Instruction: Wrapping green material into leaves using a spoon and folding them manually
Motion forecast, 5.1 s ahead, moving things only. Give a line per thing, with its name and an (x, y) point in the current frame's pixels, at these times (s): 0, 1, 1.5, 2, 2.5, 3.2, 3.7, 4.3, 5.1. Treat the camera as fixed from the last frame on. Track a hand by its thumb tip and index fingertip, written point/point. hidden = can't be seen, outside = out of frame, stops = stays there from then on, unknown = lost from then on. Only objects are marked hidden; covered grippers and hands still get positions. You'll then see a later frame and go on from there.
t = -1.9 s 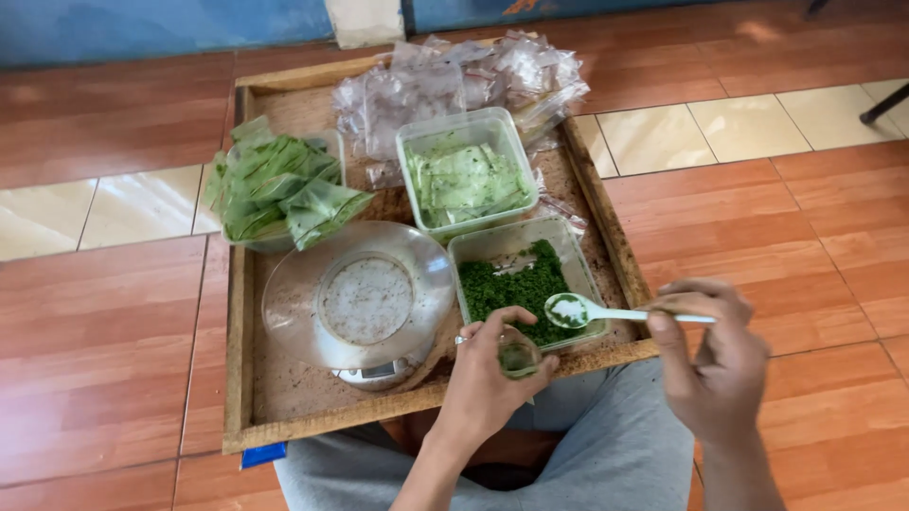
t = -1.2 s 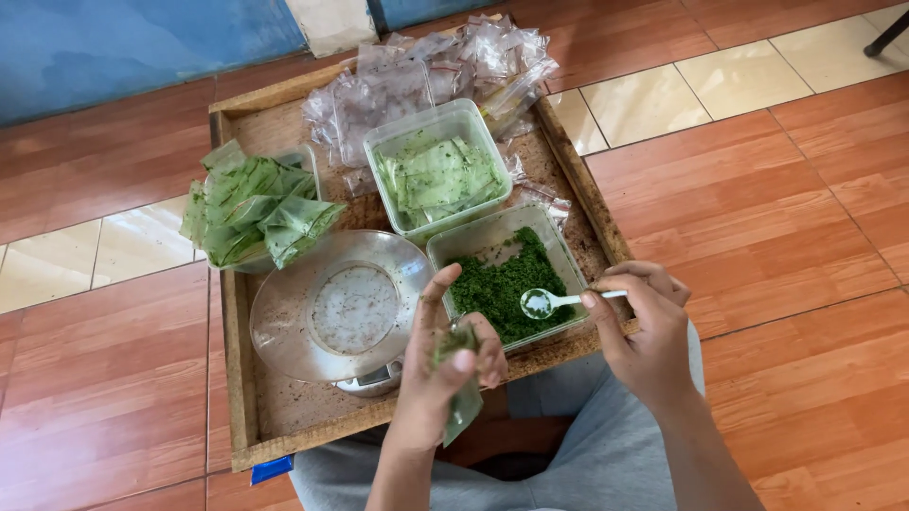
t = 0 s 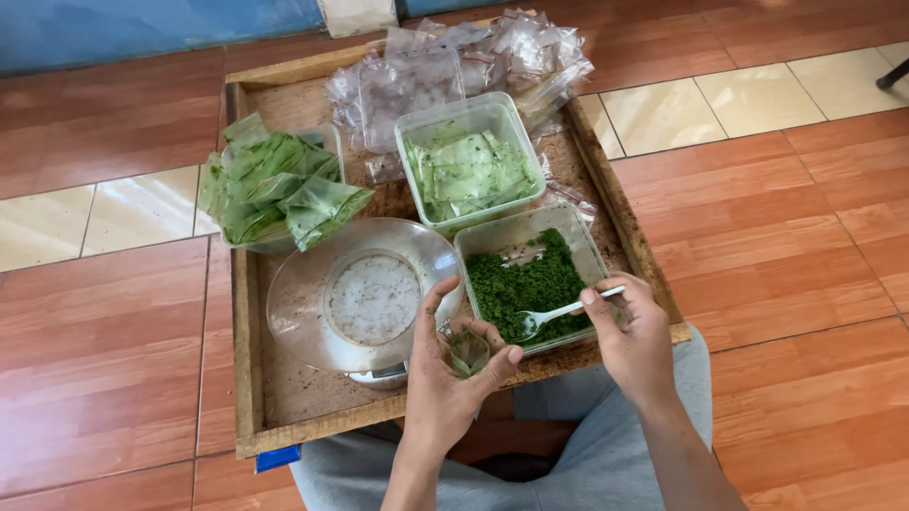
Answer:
white plastic spoon: (562, 311) (622, 290) (594, 334) (551, 386) (504, 391) (606, 402) (547, 309) (539, 316) (539, 316)
small green pouch with filling: (467, 352) (522, 337) (541, 359) (524, 386) (532, 393) (542, 402) (517, 379) (528, 385) (343, 343)
left hand: (514, 348)/(463, 279) (568, 342)/(513, 261) (581, 366)/(542, 282) (558, 387)/(524, 313) (524, 393)/(494, 327) (580, 406)/(530, 318) (534, 359)/(481, 277) (528, 371)/(505, 268) (375, 336)/(352, 303)
right hand: (588, 293)/(589, 294) (697, 268)/(694, 264) (620, 325)/(618, 317) (533, 395)/(542, 400) (470, 409)/(481, 407) (648, 424)/(630, 410) (572, 359)/(563, 333) (548, 420)/(543, 378) (464, 428)/(468, 381)

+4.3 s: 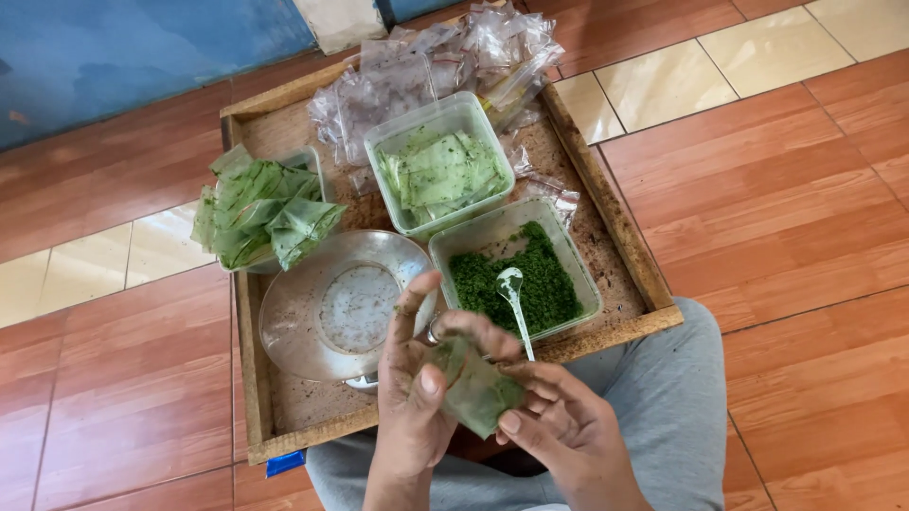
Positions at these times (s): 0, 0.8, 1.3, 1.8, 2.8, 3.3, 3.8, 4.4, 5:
small green pouch with filling: (476, 386) (312, 357) (277, 389) (277, 389) (337, 356) (257, 270) (218, 174) (216, 197) hidden
left hand: (439, 378)/(437, 276) (339, 348)/(314, 319) (255, 385)/(240, 374) (263, 390)/(246, 384) (340, 378)/(334, 367) (231, 273)/(219, 262) (198, 162)/(187, 155) (247, 192)/(224, 172) (400, 209)/(417, 173)
right hand: (507, 418)/(506, 376) (432, 429)/(436, 384) (434, 422)/(439, 384) (429, 425)/(433, 387) (438, 429)/(434, 434) (481, 430)/(467, 427) (505, 426)/(505, 439) (511, 408)/(497, 410) (535, 404)/(522, 417)

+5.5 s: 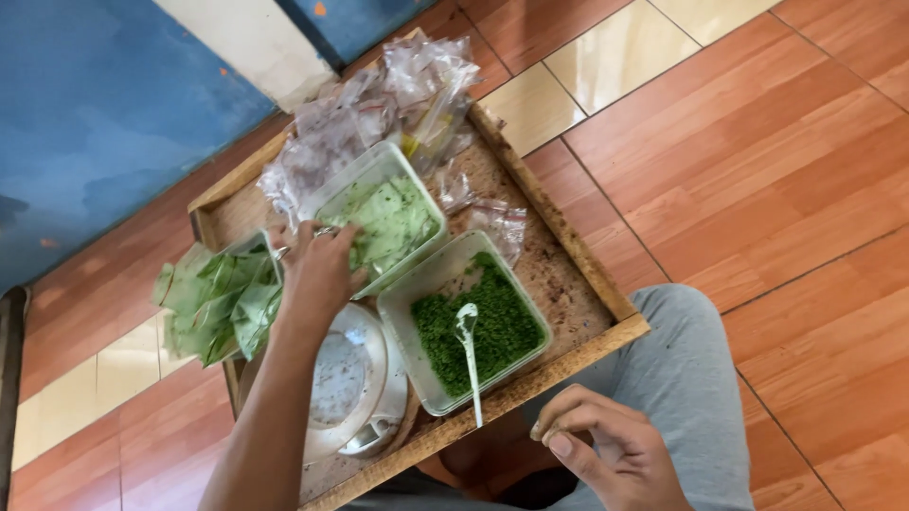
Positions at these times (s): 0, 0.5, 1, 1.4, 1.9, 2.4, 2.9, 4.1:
flat pale green pouch: hidden (366, 241) (366, 245) (358, 262) (374, 270) (354, 278) (277, 302) (377, 344)
left hand: (369, 279)/(363, 232) (359, 249)/(358, 234) (365, 275)/(367, 255) (346, 274)/(335, 250) (369, 293)/(354, 252) (346, 280)/(319, 240) (243, 281)/(197, 248) (357, 374)/(331, 334)
right hand: (555, 435)/(548, 444) (576, 414)/(568, 429) (554, 425)/(545, 436) (536, 442)/(525, 453) (428, 413)/(425, 388) (398, 305)/(373, 275) (393, 288)/(381, 258) (385, 392)/(378, 344)

